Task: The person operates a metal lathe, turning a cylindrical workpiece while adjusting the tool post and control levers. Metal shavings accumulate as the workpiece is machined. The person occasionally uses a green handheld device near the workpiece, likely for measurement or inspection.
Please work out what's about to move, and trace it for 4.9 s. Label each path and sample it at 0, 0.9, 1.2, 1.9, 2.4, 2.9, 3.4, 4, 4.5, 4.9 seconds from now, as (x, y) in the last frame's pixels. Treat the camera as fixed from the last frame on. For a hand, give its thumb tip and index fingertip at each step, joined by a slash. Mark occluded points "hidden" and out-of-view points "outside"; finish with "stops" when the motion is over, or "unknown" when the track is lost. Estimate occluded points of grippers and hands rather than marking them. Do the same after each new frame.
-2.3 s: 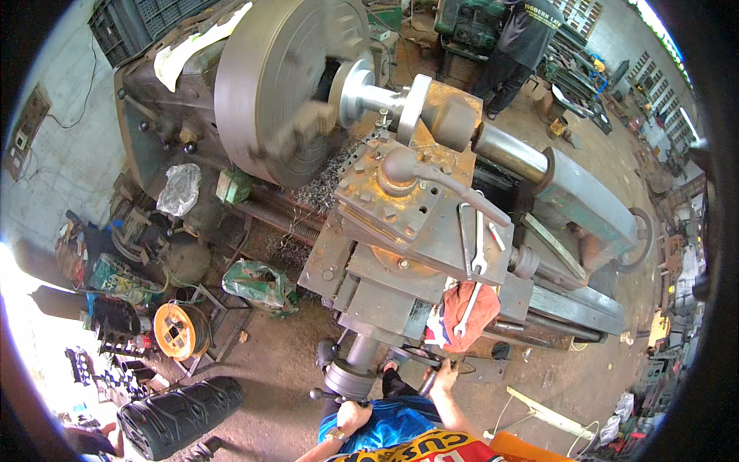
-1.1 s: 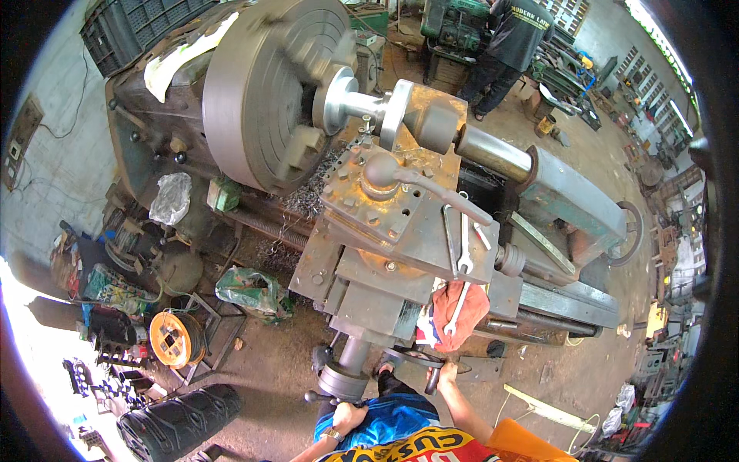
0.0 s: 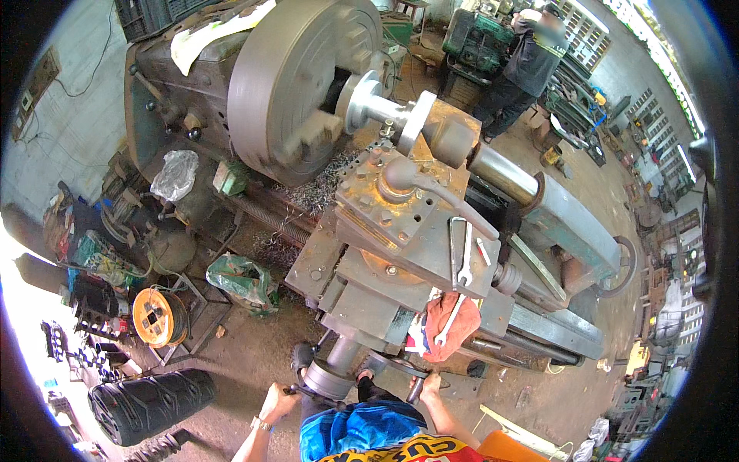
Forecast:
cross-slide crank with round dial: (327, 382) (347, 367) (350, 372) (353, 370) (343, 360) (345, 373) (341, 385) stops
carriage handwheel with metal handle: (402, 368) (420, 361) (429, 363) (419, 362) (410, 358) (406, 367) stops
left hand: (301, 397)/(293, 402) (356, 406)/(348, 410) (327, 389)/(321, 395) (361, 407)/(350, 412) (354, 401)/(342, 403) (317, 399)/(321, 390) (253, 362)/(261, 357) (278, 357)/(277, 353) (278, 353)/(280, 349) (274, 344)/(273, 346)
right hand: (429, 369)/(418, 372) (444, 357)/(431, 362) (452, 357)/(437, 363) (431, 379)/(450, 375) (407, 398)/(426, 392) (378, 394)/(383, 387) (321, 382)/(379, 389) stops

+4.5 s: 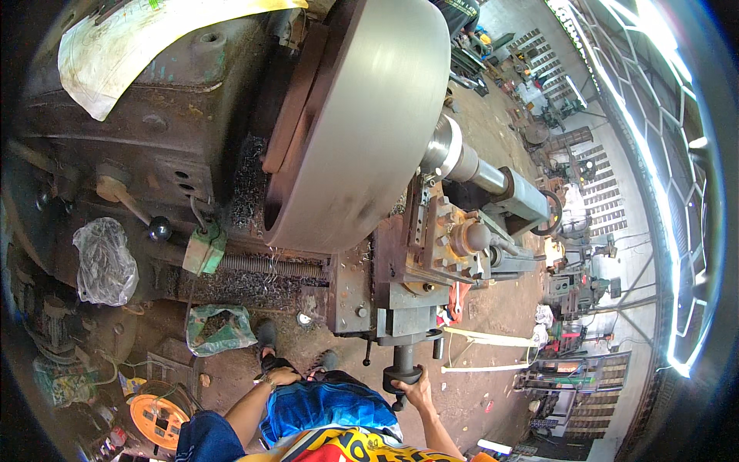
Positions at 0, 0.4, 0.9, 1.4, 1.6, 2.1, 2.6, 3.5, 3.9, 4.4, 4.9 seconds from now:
left hand: (302, 379)/(294, 373) (298, 375)/(292, 375) (296, 377)/(296, 377) (294, 374)/(293, 375) (292, 373)/(293, 374) (296, 373)/(294, 372) (292, 374)/(293, 374) stops

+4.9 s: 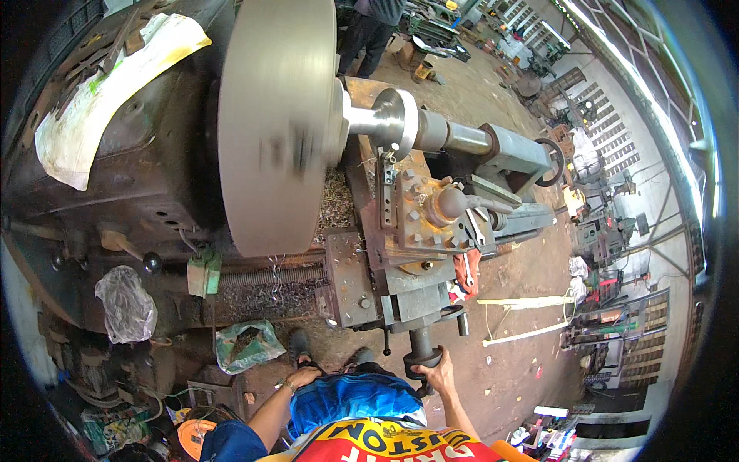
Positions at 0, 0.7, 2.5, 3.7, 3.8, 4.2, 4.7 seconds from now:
green switch box with lever: (204, 276) (204, 276) (195, 267) (184, 265) (181, 264) (175, 254) (169, 255)
left hand: (318, 376)/(320, 378) (339, 379)/(350, 365) (189, 277)/(196, 271) (202, 263)/(172, 263) (205, 259)/(166, 262) (207, 246)/(156, 255) (192, 241)/(155, 253)

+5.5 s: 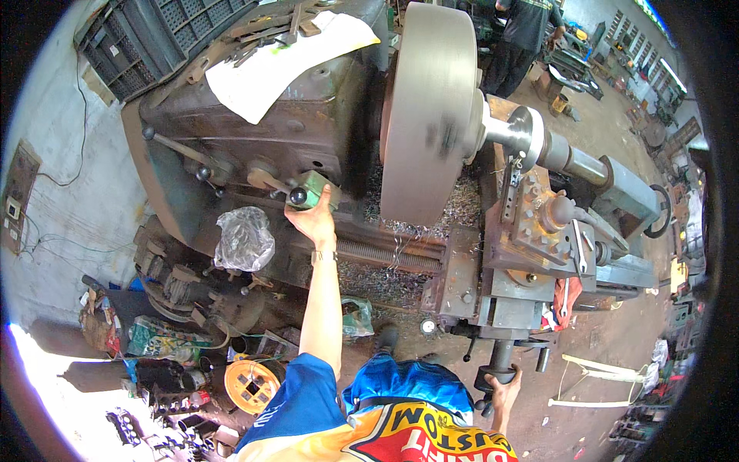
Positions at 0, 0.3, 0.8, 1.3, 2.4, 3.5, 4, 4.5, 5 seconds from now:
green switch box with lever: (313, 193) (310, 190) (314, 187) (308, 203) (314, 199) (313, 204) (312, 209) (316, 209) (311, 203)
left hand: (329, 187)/(293, 197) (331, 186)/(295, 198) (331, 181)/(288, 200) (309, 201)/(301, 198) (321, 198)/(295, 199) (327, 206)/(292, 207) (329, 215)/(289, 215) (337, 215)/(291, 215) (331, 209)/(291, 205)

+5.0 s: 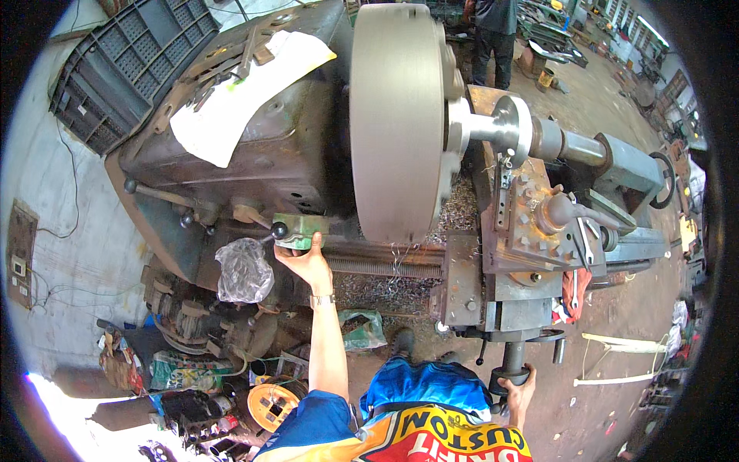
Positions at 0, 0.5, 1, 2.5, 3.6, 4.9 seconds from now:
green switch box with lever: (300, 231) (299, 218) (293, 215) (309, 222) (297, 215) (299, 214)
left hand: (321, 234)/(281, 236) (325, 217)/(275, 231) (317, 212)/(277, 231) (328, 236)/(289, 231) (299, 224)/(278, 224) (309, 222)/(275, 225)

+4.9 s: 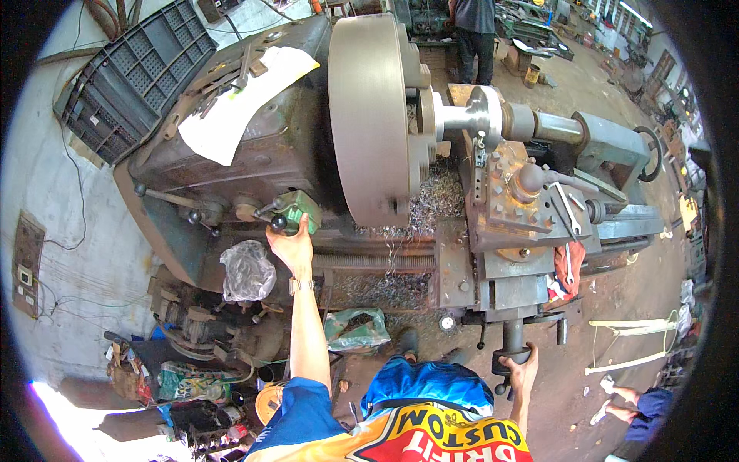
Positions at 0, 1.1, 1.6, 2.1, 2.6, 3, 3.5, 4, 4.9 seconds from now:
left hand: (305, 216)/(274, 222) (315, 220)/(275, 218) (314, 230)/(275, 223) (314, 223)/(279, 222) (325, 222)/(281, 222) (324, 226)/(281, 220) (358, 298)/(346, 285) (419, 366)/(421, 361) (498, 365)/(498, 361)

